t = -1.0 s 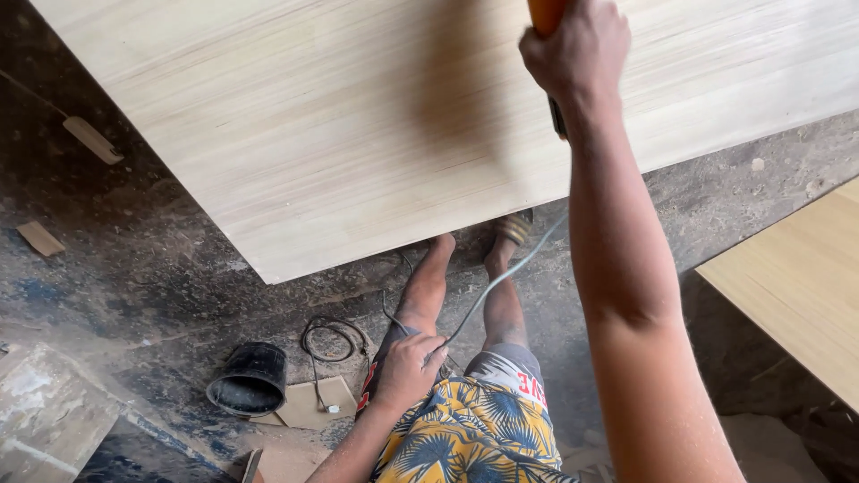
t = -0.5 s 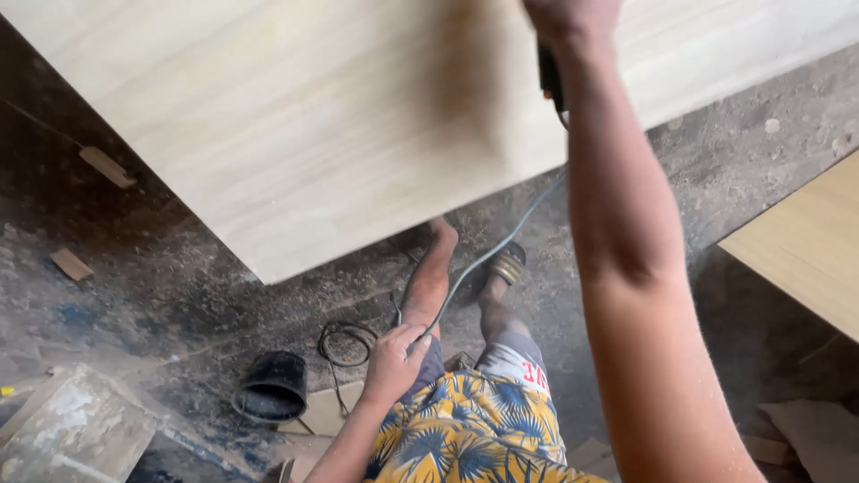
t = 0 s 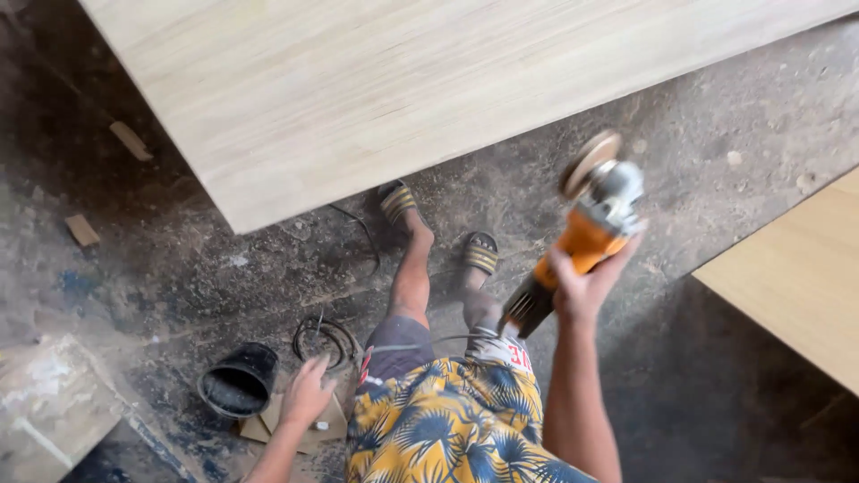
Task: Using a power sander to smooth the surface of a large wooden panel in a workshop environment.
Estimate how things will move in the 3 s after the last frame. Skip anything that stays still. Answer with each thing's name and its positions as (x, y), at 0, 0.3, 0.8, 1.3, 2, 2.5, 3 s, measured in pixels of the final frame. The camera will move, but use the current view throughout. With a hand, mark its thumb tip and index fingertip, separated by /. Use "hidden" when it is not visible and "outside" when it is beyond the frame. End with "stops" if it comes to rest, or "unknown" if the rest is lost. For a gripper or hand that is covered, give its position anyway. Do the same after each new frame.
orange angle grinder with sanding disc: (585, 241) (502, 331) (332, 375) (112, 431) (69, 333) (116, 291) (167, 245)
grinder power cord: (432, 342) (352, 447) outside outside (125, 380) (165, 311) (232, 284)
left hand: (335, 378)/(327, 353) (472, 457)/(497, 433) outside/(338, 473) outside/(162, 478) (102, 359)/(107, 359) (139, 311)/(140, 314) (194, 254)/(182, 262)
right hand: (554, 251)/(642, 218) (481, 342)/(536, 295) (310, 385)/(366, 323) (83, 460)/(131, 382) (155, 363)/(168, 320) (124, 359)/(143, 323) unknown

